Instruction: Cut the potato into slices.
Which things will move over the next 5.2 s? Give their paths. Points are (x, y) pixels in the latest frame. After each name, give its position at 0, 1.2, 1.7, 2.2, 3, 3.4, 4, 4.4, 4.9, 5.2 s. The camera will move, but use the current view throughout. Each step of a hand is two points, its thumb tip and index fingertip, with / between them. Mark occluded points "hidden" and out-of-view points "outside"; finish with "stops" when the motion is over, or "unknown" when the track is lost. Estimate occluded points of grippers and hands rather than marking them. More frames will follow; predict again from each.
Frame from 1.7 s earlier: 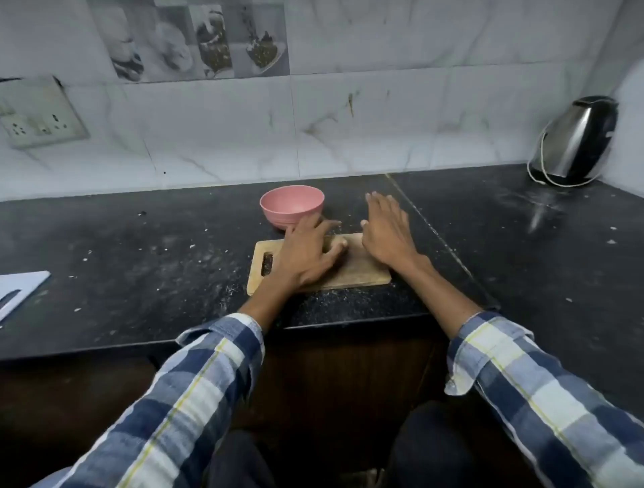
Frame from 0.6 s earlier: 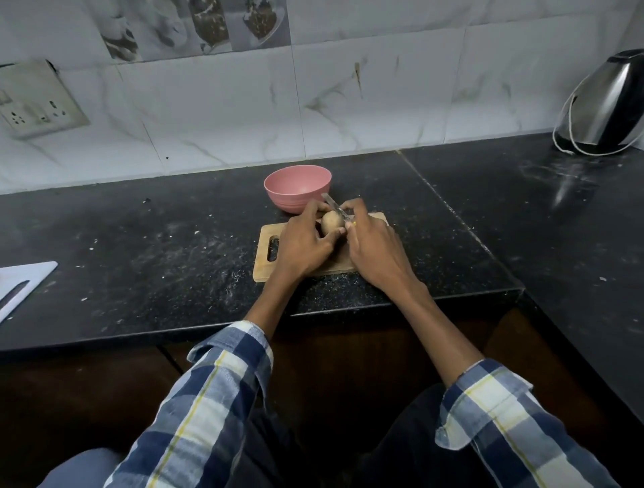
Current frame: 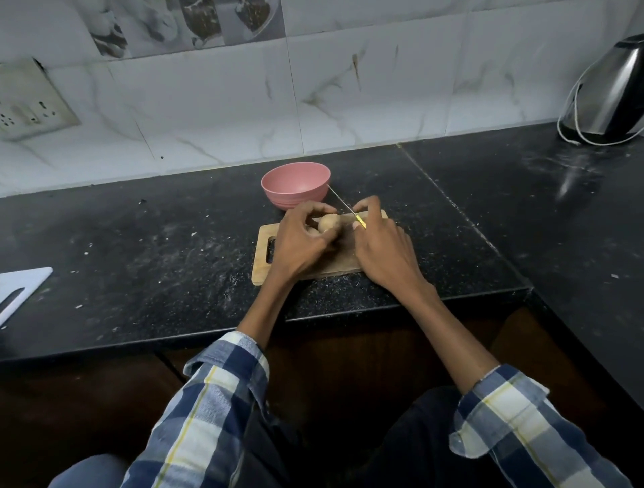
yellow-handled knife: (355, 215) (352, 220) (351, 220) (349, 223) (347, 224) (347, 225) (351, 242) (351, 245) (353, 238) (348, 222)
right hand: (356, 224)/(358, 210) (357, 230)/(357, 216) (356, 234)/(354, 220) (354, 233)/(351, 225) (352, 231)/(348, 229) (350, 234)/(346, 235) (352, 247)/(349, 244) (350, 248)/(350, 241) (355, 246)/(353, 243) (345, 231)/(345, 227)

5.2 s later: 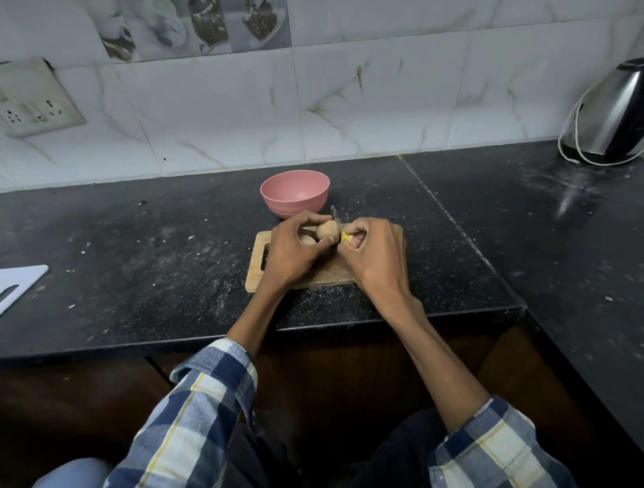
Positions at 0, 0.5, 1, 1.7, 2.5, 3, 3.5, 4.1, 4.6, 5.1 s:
yellow-handled knife: (344, 233) (339, 230) (340, 232) (340, 242) (341, 250) (344, 261) (341, 235) (339, 233) (339, 241) (338, 250)
right hand: (341, 243)/(341, 239) (338, 238)/(334, 234) (339, 238)/(336, 233) (344, 246)/(335, 244) (341, 255)/(339, 247) (341, 268)/(344, 258) (341, 244)/(339, 238) (336, 237)/(335, 234) (339, 245)/(336, 237) (343, 253)/(338, 245)

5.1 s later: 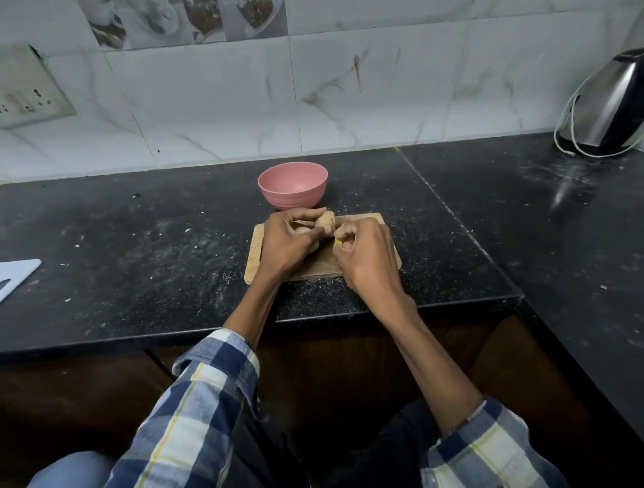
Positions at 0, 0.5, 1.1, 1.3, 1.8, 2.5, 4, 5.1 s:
yellow-handled knife: (337, 241) (337, 239) (336, 243) (337, 251) (341, 260) (349, 249) (337, 237) (337, 240)
right hand: (343, 244)/(337, 236) (340, 243)/(334, 232) (339, 249)/(335, 239) (339, 255)/(335, 246) (339, 263)/(340, 256) (349, 257)/(351, 247) (338, 237)/(337, 225) (339, 246)/(336, 234)

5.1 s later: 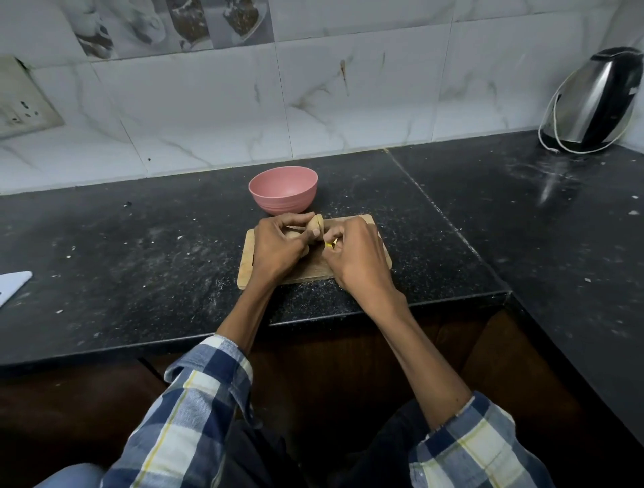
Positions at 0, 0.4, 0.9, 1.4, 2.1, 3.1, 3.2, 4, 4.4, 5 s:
yellow-handled knife: (328, 242) (327, 248) (328, 257) (330, 262) (339, 249) (326, 238) (325, 235) (328, 240) stops
right hand: (330, 248)/(327, 237) (329, 252)/(326, 242) (329, 263)/(326, 251) (327, 267)/(328, 259) (340, 258)/(339, 251) (326, 241)/(321, 237) (325, 238)/(320, 234) (332, 244)/(325, 234) (328, 241)/(324, 233) (330, 246)/(326, 236)

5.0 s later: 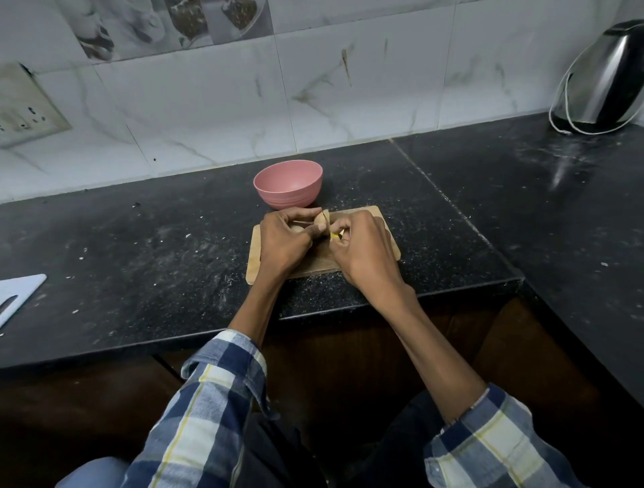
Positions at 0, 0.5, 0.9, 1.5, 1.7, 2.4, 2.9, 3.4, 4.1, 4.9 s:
small brown potato: (321, 221) (322, 220) (321, 219) (323, 221) (322, 220) (322, 221) (323, 221) (325, 221) (333, 217) (353, 206)
yellow-handled knife: (333, 234) (332, 243) (329, 241) (331, 252) (329, 244) (359, 235) (377, 227) (365, 211) (356, 203) (368, 196)
pile of potato slices: (346, 228) (346, 228) (346, 228) (346, 228) (346, 228) (346, 228) (346, 228) (349, 225) (352, 217) (370, 210)
left hand: (322, 226)/(318, 212) (320, 228)/(319, 213) (319, 227)/(317, 214) (323, 227)/(320, 216) (322, 229)/(320, 217) (322, 226)/(317, 215) (326, 226)/(320, 216) (330, 223)/(321, 207) (342, 221)/(338, 204) (360, 207)/(360, 195)
right hand: (337, 238)/(333, 229) (334, 246)/(331, 233) (331, 243)/(329, 230) (334, 258)/(330, 247) (330, 248)/(327, 237) (361, 244)/(362, 229) (352, 255)/(380, 223) (334, 236)/(366, 215) (339, 227)/(351, 216) (354, 219)/(361, 210)

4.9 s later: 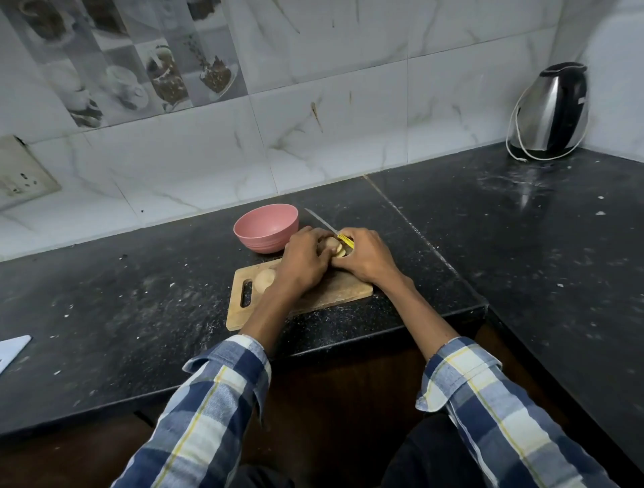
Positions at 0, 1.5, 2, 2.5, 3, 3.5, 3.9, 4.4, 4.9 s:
small brown potato: (328, 244) (313, 278) (311, 283) stops
yellow-handled knife: (339, 235) (346, 233) (359, 215) (349, 244) (356, 236) (345, 234) (336, 238) (346, 234) (346, 238)
pile of potato slices: (340, 250) (330, 251) (331, 253) (331, 253) (337, 248) (324, 250) (323, 251) (331, 248) (325, 254)
left hand: (332, 246)/(333, 234) (304, 279)/(318, 274) (309, 282)/(319, 275) (310, 283)/(312, 274) (323, 249)/(330, 228) (326, 258)/(325, 243) (316, 260)/(312, 254) (327, 261)/(322, 249) (316, 269)/(312, 266)
right hand: (328, 258)/(335, 248) (326, 250)/(334, 242) (363, 217)/(346, 240) (343, 244)/(348, 260) (331, 265)/(347, 251) (332, 258)/(333, 244) (324, 259)/(327, 237) (329, 260)/(333, 239) (325, 244)/(333, 245)

